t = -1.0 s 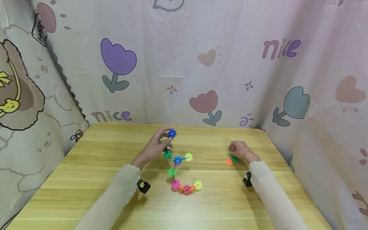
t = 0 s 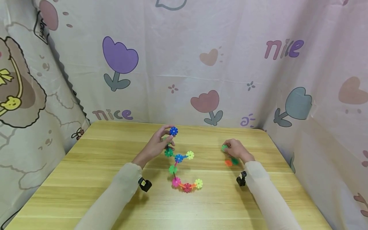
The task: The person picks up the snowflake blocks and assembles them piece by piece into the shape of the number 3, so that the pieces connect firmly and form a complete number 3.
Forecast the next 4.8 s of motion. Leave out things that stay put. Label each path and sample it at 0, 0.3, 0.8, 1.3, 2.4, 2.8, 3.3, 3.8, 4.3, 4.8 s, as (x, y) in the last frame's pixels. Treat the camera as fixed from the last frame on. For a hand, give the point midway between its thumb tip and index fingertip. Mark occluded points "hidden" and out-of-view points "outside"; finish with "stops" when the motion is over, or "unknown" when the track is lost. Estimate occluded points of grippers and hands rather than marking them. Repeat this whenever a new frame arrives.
light green snowflake block: (224, 148) (217, 145) (208, 138) (200, 135) (186, 133) (187, 134) (185, 134) (185, 136) (181, 136) (182, 137)
left hand: (169, 132) (170, 132) (172, 132) (173, 133) (175, 134) (176, 134) (175, 135) (176, 137) stops
right hand: (220, 150) (214, 144) (204, 138) (196, 135) (184, 134) (183, 135) (183, 135) (182, 137) (202, 135) (226, 144)

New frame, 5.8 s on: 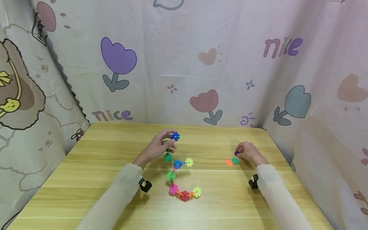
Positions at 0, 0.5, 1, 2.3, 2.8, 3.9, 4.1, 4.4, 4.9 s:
multicolored snowflake block assembly: (178, 164) (178, 165) (179, 165) (180, 166) (180, 166) (181, 167) (180, 167) (183, 170) (183, 170)
purple snowflake block: (237, 153) (236, 154) (224, 148) (200, 139) (191, 137) (189, 136) (188, 137) stops
left hand: (172, 138) (173, 138) (174, 138) (175, 139) (175, 139) (175, 140) (175, 140) (178, 140) (182, 136)
right hand: (235, 156) (235, 155) (222, 147) (196, 139) (188, 137) (185, 135) (184, 136) (183, 136) (187, 135)

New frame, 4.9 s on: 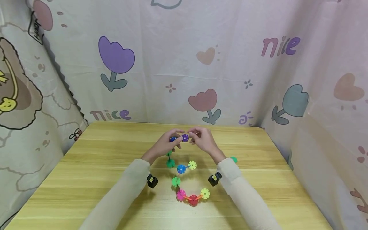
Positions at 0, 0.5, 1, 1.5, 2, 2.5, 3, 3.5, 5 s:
orange snowflake block: (227, 162) (227, 162) (227, 162) (225, 161) (218, 155) (205, 146) (196, 140) (189, 139) (186, 139)
right hand: (185, 134) (210, 141) (223, 161) (222, 165) (214, 158) (201, 148) (191, 141) (186, 142) (182, 142)

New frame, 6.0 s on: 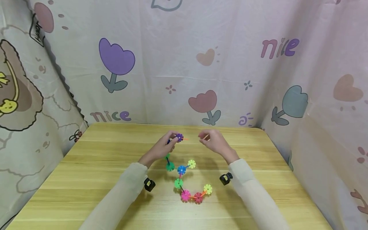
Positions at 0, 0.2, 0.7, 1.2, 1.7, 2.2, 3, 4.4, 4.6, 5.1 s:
teal green snowflake block: (234, 161) (234, 161) (234, 161) (232, 160) (231, 159) (224, 154) (205, 145) (192, 144) stops
right hand: (196, 141) (209, 143) (226, 158) (229, 164) (228, 162) (221, 157) (199, 145) (188, 143) stops

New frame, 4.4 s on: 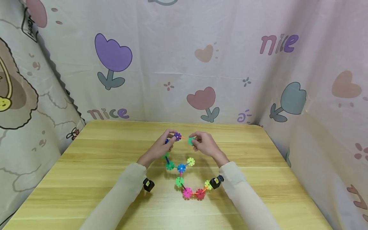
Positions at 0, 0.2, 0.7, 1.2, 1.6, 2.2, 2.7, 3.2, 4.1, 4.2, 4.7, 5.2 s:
multicolored snowflake block assembly: (182, 168) (182, 168) (183, 169) (182, 170) (180, 168) (175, 160) (176, 156) (176, 157) (179, 141) (181, 141) (184, 145) (186, 152)
light green snowflake block: hidden hidden hidden hidden hidden hidden hidden hidden hidden hidden (159, 131) (170, 135)
purple snowflake block: (178, 137) (178, 137) (178, 137) (177, 138) (175, 136) (165, 131) (161, 131) (159, 134) (154, 134) (155, 134) (155, 135) (166, 137)
orange snowflake block: (183, 138) (183, 138) (184, 139) (183, 140) (181, 137) (171, 131) (166, 130) (164, 133) (156, 137) (158, 139) (155, 142) (165, 143)
teal green snowflake block: (191, 141) (190, 141) (189, 141) (187, 141) (186, 138) (176, 131) (171, 129) (169, 132) (162, 140) (161, 141) (155, 147) (164, 148)
left hand: (173, 135) (174, 135) (175, 137) (174, 139) (171, 134) (160, 130) (155, 130) (154, 133) (150, 136) (150, 138) (154, 137) (164, 138)
right hand: (186, 140) (185, 139) (184, 139) (182, 140) (184, 138) (182, 156) (179, 174) (179, 170) (189, 148) (190, 146) (193, 148) (194, 158)

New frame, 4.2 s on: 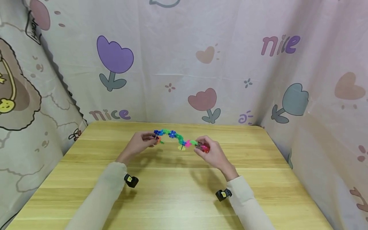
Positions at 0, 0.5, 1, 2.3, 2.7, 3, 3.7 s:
multicolored snowflake block assembly: (182, 142) (185, 146) (187, 153) (190, 157) stops
light green snowflake block: hidden (160, 133) (171, 136) (184, 139) stops
purple snowflake block: (156, 135) (156, 136) (167, 138) (179, 139) stops
orange snowflake block: (159, 140) (156, 143) (166, 144) (176, 142) stops
teal green snowflake block: (162, 142) (156, 148) (165, 149) (173, 147) (175, 144) stops
left hand: (152, 139) (155, 138) (165, 139) (169, 143) stops
right hand: (191, 147) (194, 149) (195, 159) (193, 167) (193, 168) (193, 167) (189, 170)

